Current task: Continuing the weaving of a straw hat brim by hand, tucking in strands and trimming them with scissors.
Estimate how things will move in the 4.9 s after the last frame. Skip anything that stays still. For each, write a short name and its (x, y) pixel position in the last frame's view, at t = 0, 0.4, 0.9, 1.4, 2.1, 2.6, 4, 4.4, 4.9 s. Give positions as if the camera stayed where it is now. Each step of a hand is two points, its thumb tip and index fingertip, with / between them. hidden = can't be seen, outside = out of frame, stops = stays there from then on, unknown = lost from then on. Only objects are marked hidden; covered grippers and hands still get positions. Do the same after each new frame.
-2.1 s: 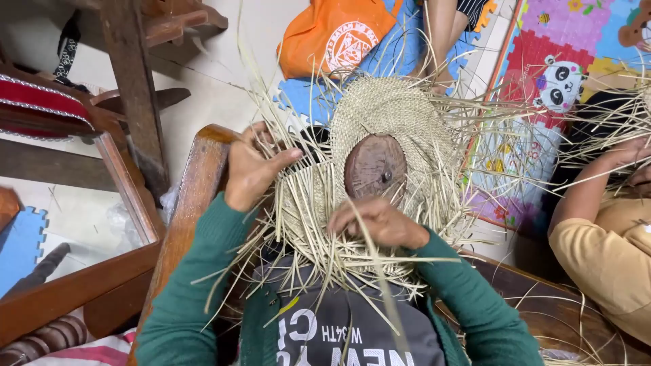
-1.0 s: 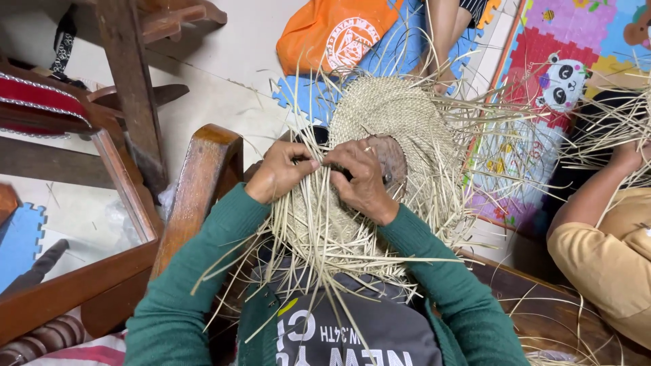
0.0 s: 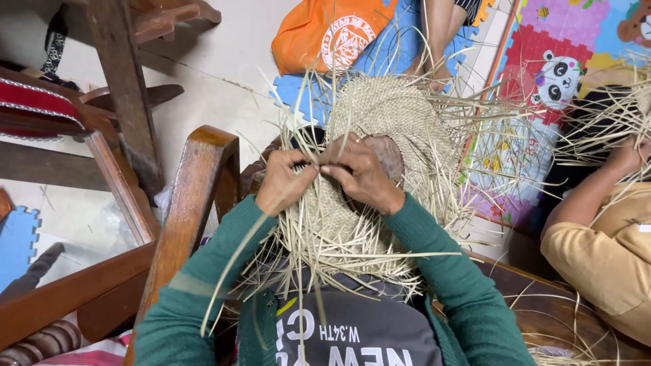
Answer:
left hand: (316, 166)/(320, 166) (320, 165)/(326, 169) (319, 166)/(322, 164) (318, 164)/(322, 164) (326, 162)/(327, 160) (323, 165)/(326, 158) (319, 152)/(319, 156) (326, 170)/(324, 162) (298, 169)/(294, 163)
right hand: (321, 165)/(319, 164) (324, 153)/(317, 157) (320, 160)/(315, 152) (328, 171)/(324, 172) (325, 160)/(324, 158) (325, 158)/(324, 158) (319, 169)/(314, 172) (226, 268)/(233, 282) (354, 166)/(354, 152)

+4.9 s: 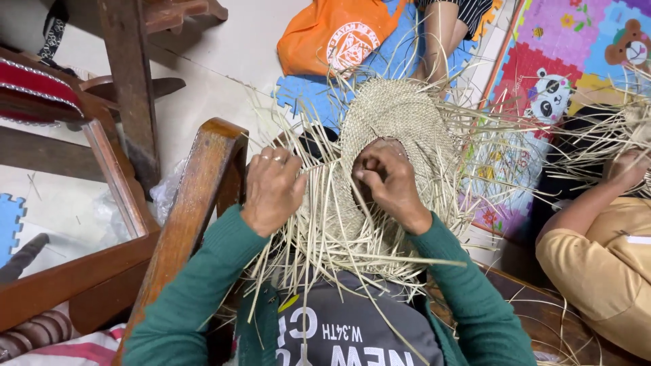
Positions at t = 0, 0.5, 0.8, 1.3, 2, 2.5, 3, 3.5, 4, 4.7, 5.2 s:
left hand: (303, 170)/(299, 164) (288, 173)/(287, 166) (295, 167)/(293, 183) (290, 170)/(296, 176) (291, 178)/(296, 179) (295, 179)/(298, 182) (294, 182)/(298, 187) (294, 193)/(295, 198) (288, 186)/(293, 187) (291, 179)/(294, 186) (295, 178)/(295, 185)
right hand: (359, 171)/(360, 158) (353, 182)/(360, 148) (339, 194)/(350, 152) (338, 149)/(345, 164) (311, 191)/(300, 164) (290, 183)/(294, 175) (295, 183)/(294, 177) (297, 206)/(299, 189) (289, 199)/(298, 190) (289, 192)/(289, 183) (302, 165)/(304, 162)

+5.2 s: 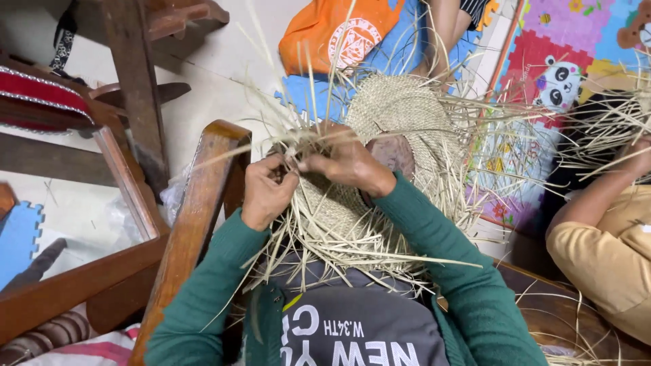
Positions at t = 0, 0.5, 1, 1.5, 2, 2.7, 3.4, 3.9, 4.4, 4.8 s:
left hand: (295, 173)/(295, 179) (301, 172)/(304, 176) (301, 167)/(303, 169) (306, 163)/(305, 170) (302, 171)/(301, 179) (305, 172)/(309, 170) (303, 168)/(306, 167) (307, 160)/(312, 160) (312, 177)/(319, 163) (311, 163)/(313, 163)
right hand: (301, 159)/(302, 155) (304, 168)/(301, 157) (313, 186)/(306, 170) (293, 156)/(303, 151) (304, 167)/(310, 157) (305, 154)/(311, 151) (316, 169)/(309, 176) (311, 157)/(315, 150) (312, 151)/(316, 148) (317, 169)/(317, 170)

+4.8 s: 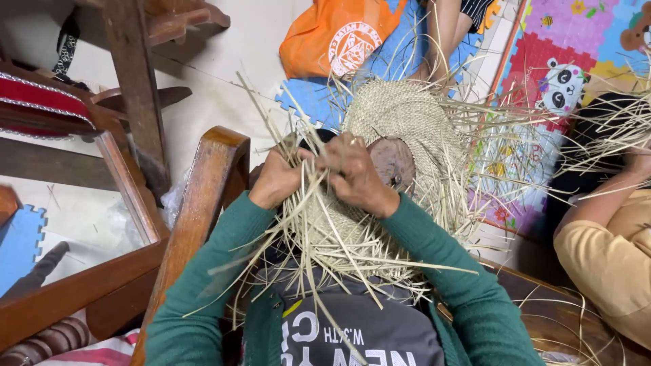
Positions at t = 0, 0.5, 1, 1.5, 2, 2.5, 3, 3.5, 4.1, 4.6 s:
left hand: (311, 164)/(314, 165) (311, 166)/(316, 159) (308, 149)/(308, 153) (319, 168)/(312, 161) (320, 167)/(318, 175) (321, 156)/(306, 145) (323, 159)/(317, 148) (316, 163)/(315, 163) (317, 166)/(315, 169) (314, 173)/(313, 171)
right hand: (317, 171)/(318, 171) (321, 168)/(317, 164) (322, 240)/(307, 247) (346, 174)/(345, 154) (314, 161)/(318, 154) (323, 164)/(318, 165) (325, 169)/(331, 170) (324, 151)/(325, 151) (327, 150)/(331, 156) (341, 175)/(328, 158)

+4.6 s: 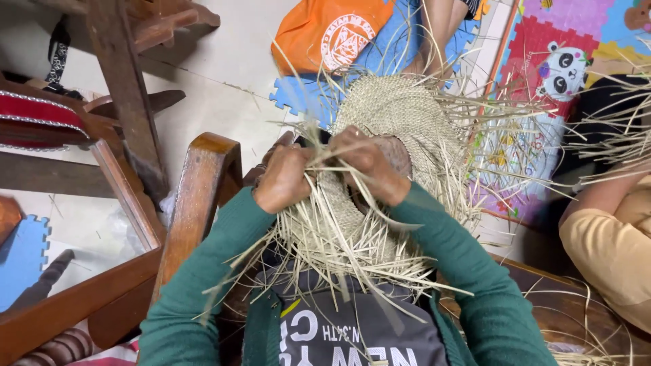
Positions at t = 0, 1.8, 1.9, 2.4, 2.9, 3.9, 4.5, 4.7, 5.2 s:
left hand: (312, 172)/(311, 170) (318, 161)/(319, 156) (319, 163)/(323, 159) (322, 162)/(318, 162) (325, 162)/(311, 155) (328, 167)/(320, 163) (316, 175)/(329, 163) (316, 169)/(324, 158) (293, 126)/(290, 133)
right hand: (337, 175)/(325, 157) (329, 170)/(325, 169) (331, 158)/(329, 162) (327, 182)/(327, 179) (325, 144)/(327, 147) (335, 165)/(333, 166) (335, 164)/(334, 160) (338, 160)/(337, 151) (339, 238)/(317, 261)

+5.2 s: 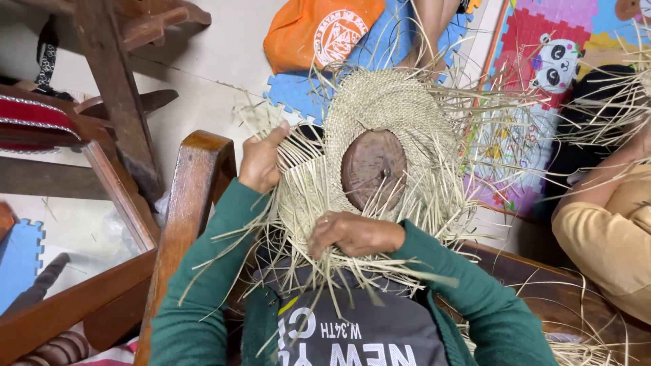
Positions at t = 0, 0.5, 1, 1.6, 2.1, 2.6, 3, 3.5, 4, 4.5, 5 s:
partly woven straw hat on round wooden form: (370, 173) (371, 174) (375, 165) (376, 163) (373, 166) (371, 170) (370, 168) (377, 159) (385, 157) (393, 156) (386, 148)
left hand: (286, 125)/(283, 132) (301, 169)/(295, 186) (288, 176)/(282, 196) (294, 208)/(293, 217) (282, 205)/(285, 216) (256, 187)/(264, 195) (166, 225)/(179, 203) (287, 187)/(279, 219) (290, 176)/(284, 207) (299, 172)/(287, 206) (323, 206)/(280, 169)
right hand: (336, 234)/(314, 257) (353, 181)/(354, 176) (381, 159)/(386, 162) (357, 165)/(377, 155) (305, 250)/(326, 216) (302, 247)/(322, 217) (301, 249)/(320, 218) (369, 238)/(396, 195) (410, 222)/(447, 196) (423, 184)/(434, 162) (504, 248)/(511, 239)

